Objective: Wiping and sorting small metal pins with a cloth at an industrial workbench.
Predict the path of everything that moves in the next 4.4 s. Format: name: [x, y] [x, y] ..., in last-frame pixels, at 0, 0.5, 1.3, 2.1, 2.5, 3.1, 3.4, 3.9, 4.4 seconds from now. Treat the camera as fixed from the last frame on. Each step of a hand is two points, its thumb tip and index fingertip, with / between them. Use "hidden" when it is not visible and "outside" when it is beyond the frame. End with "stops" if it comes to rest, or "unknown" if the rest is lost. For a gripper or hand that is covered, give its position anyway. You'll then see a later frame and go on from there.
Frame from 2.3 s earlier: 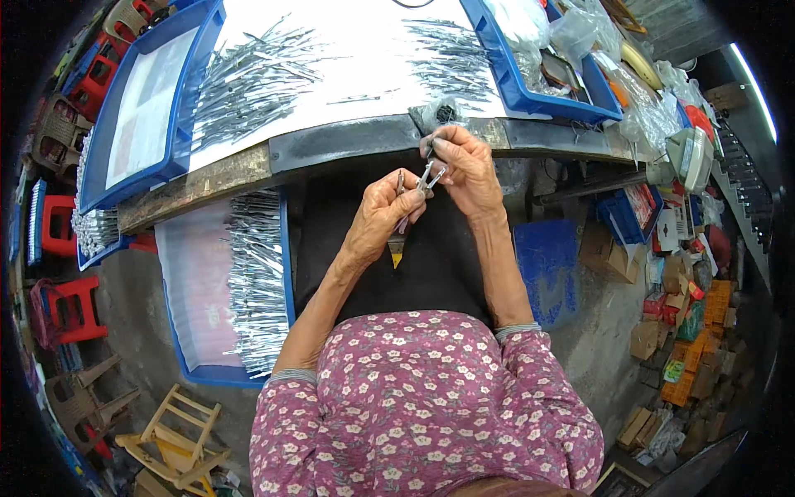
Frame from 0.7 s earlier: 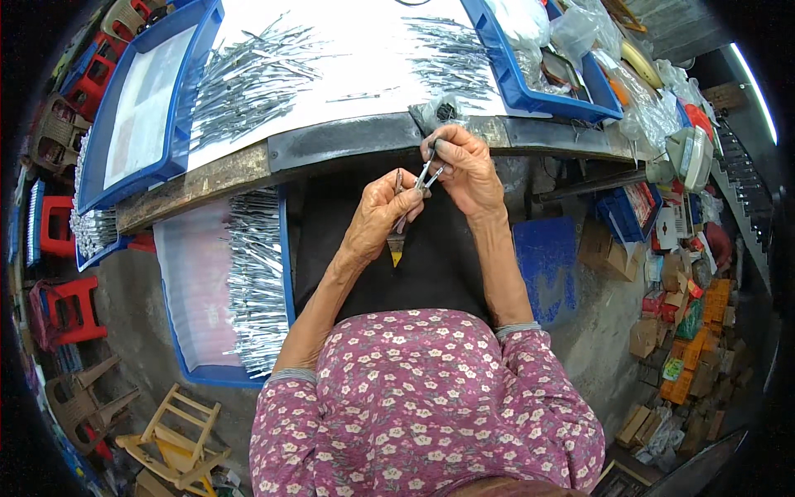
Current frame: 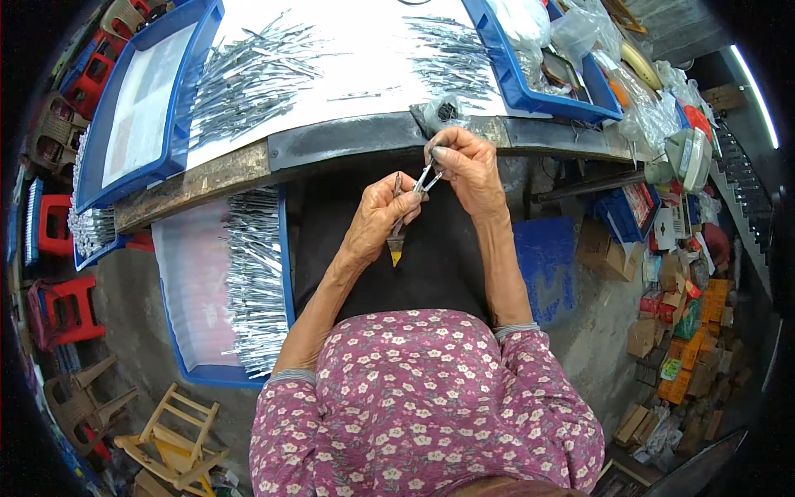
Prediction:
two-legged metal pin piece: [422, 186] [426, 192] [424, 184] [416, 187] [413, 190] [363, 162] [362, 69] [374, 89] [378, 83]
left hand: [421, 193]/[420, 199] [426, 199]/[423, 205] [414, 197]/[411, 187] [401, 197]/[405, 186] [400, 197]/[404, 187] [367, 146]/[375, 155] [364, 74]/[363, 83] [393, 82]/[404, 70] [323, 55]/[330, 48]
right hand: [440, 150]/[434, 147] [444, 159]/[440, 158] [446, 162]/[443, 163] [440, 166]/[435, 166] [433, 174]/[432, 177] [467, 142]/[459, 144] [457, 161]/[452, 166] [458, 175]/[453, 180] [438, 180]/[435, 185]

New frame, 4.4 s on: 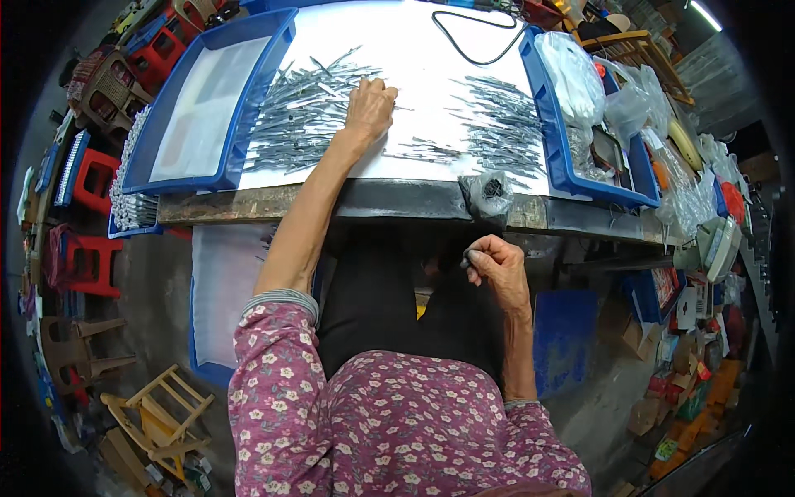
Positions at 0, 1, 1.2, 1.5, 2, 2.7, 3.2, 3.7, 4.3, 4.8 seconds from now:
two-legged metal pin piece: hidden [388, 76] [371, 106] [378, 144] [384, 153] [398, 159] [401, 159] [402, 158] [393, 155] [456, 167]
left hand: [386, 102]/[393, 96] [382, 85]/[384, 85] [370, 110]/[375, 110] [384, 155]/[388, 150] [389, 162]/[395, 162] [400, 166]/[405, 165] [402, 167]/[406, 167] [405, 166]/[407, 165] [396, 163]/[405, 161] [458, 177]/[464, 181]
right hand: [473, 252]/[469, 256] [469, 260]/[466, 262] [494, 240]/[489, 242] [514, 208]/[510, 208] [500, 189]/[508, 191] [500, 191]/[509, 194] [498, 186]/[505, 188] [501, 187]/[506, 189] [507, 192]/[512, 194] [503, 197]/[501, 201]

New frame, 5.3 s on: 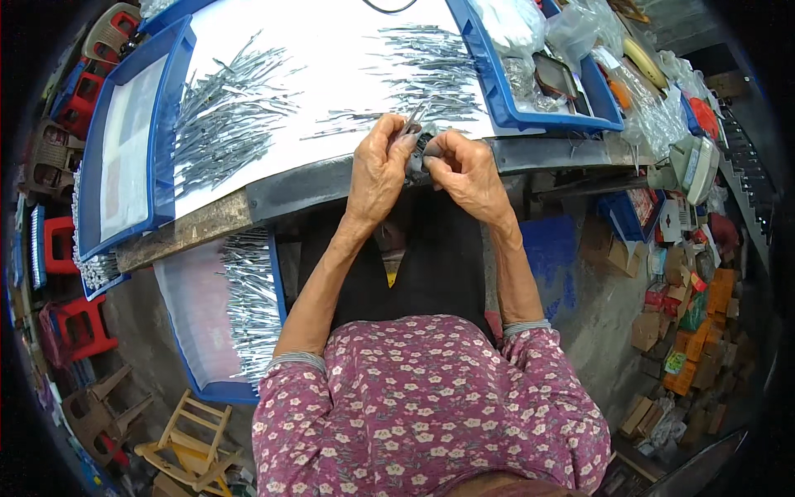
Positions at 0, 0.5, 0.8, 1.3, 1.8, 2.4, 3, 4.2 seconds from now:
two-legged metal pin piece: [407, 127] [413, 132] [416, 139] [424, 152] [424, 155] [432, 170] [402, 170] [403, 167]
left hand: [409, 138]/[413, 137] [420, 142]/[425, 141] [422, 152]/[426, 150] [422, 172]/[426, 167] [420, 177]/[424, 174] [419, 189]/[421, 185] [402, 186]/[405, 183] [398, 181]/[402, 187]
right hand: [429, 161]/[429, 159] [431, 148]/[429, 149] [442, 142]/[436, 142] [459, 122]/[448, 124] [458, 129]/[446, 132] [457, 151]/[451, 152] [451, 144]/[445, 146] [442, 140]/[443, 140]

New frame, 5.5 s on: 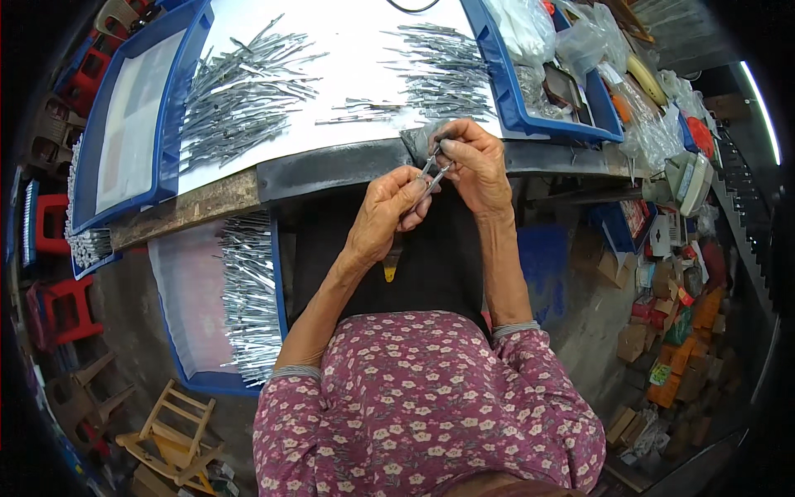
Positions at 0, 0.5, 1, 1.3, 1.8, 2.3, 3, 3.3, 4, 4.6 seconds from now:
two-legged metal pin piece: [427, 179] [429, 184] [433, 191] [433, 192] [434, 195] [435, 198] stops
left hand: [423, 179]/[435, 190] [423, 182]/[437, 193] [427, 186]/[440, 201] [427, 187]/[439, 202] [427, 191]/[440, 206] [428, 192]/[440, 208] [428, 191]/[440, 207] [425, 193]/[438, 209] stops
right hand: [448, 144]/[443, 135] [448, 148]/[441, 138] [452, 153]/[445, 143] [452, 155]/[444, 147] [454, 160]/[451, 157] [453, 163]/[448, 159] [454, 162]/[451, 157] [455, 166]/[454, 162] [447, 174]/[450, 170] [440, 174]/[437, 173]

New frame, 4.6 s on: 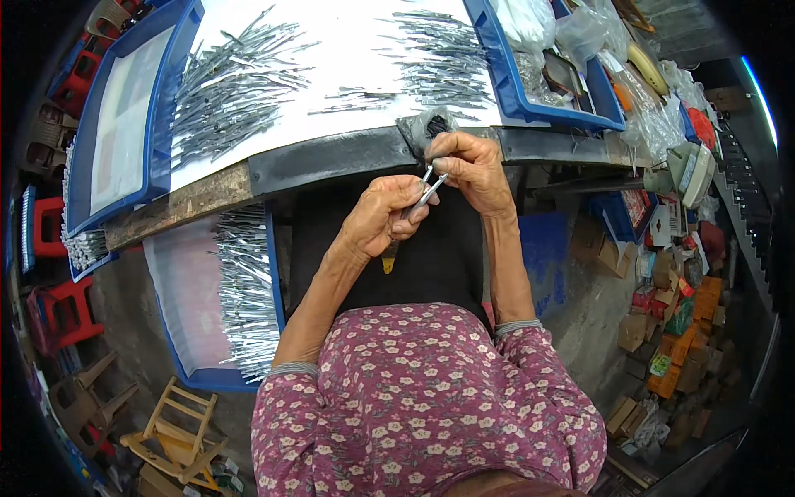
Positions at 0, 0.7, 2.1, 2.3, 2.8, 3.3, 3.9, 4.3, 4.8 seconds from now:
two-legged metal pin piece: [426, 189] [408, 174] [379, 167] [378, 164] [356, 94] [357, 32] [365, 51] [366, 84] [353, 82]
left hand: [419, 184]/[432, 199] [402, 167]/[414, 180] [382, 170]/[392, 167] [380, 167]/[390, 164] [360, 100]/[366, 102] [349, 40]/[353, 36] [361, 59]/[364, 48] [371, 83]/[372, 76] [296, 69]/[301, 61]
right hand: [437, 162]/[434, 161] [436, 150]/[432, 148] [435, 129]/[437, 125] [435, 131]/[439, 127] [435, 134]/[440, 128] [433, 135]/[439, 127] [435, 134]/[438, 126] [438, 134]/[442, 128] [443, 130]/[446, 126]

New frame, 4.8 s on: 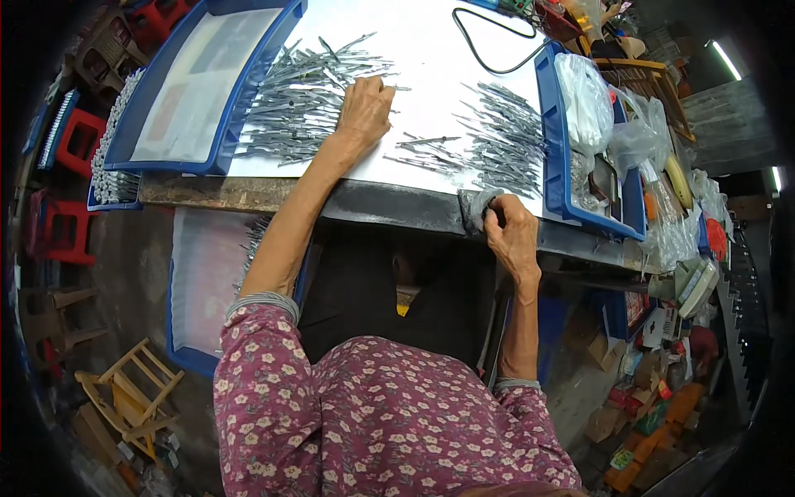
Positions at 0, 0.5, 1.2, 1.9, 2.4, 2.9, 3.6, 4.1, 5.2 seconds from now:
slim metal pin: hidden [393, 90] [458, 204] [468, 223] [461, 219] [458, 226] [457, 232] [456, 233] [445, 243]
left hand: [382, 106]/[388, 100] [388, 107]/[393, 102] [458, 209]/[455, 201] [461, 224]/[463, 225] [453, 221]/[454, 224] [455, 230]/[453, 232] [451, 235]/[449, 239] [451, 237]/[449, 241] [441, 244]/[439, 248]
right hand: [495, 210]/[498, 207] [504, 220]/[507, 222] [500, 215]/[500, 200] [487, 214]/[484, 198] [490, 214]/[482, 201] [484, 216]/[476, 211] [474, 218]/[466, 215] [469, 221]/[462, 219] [454, 231]/[449, 232]

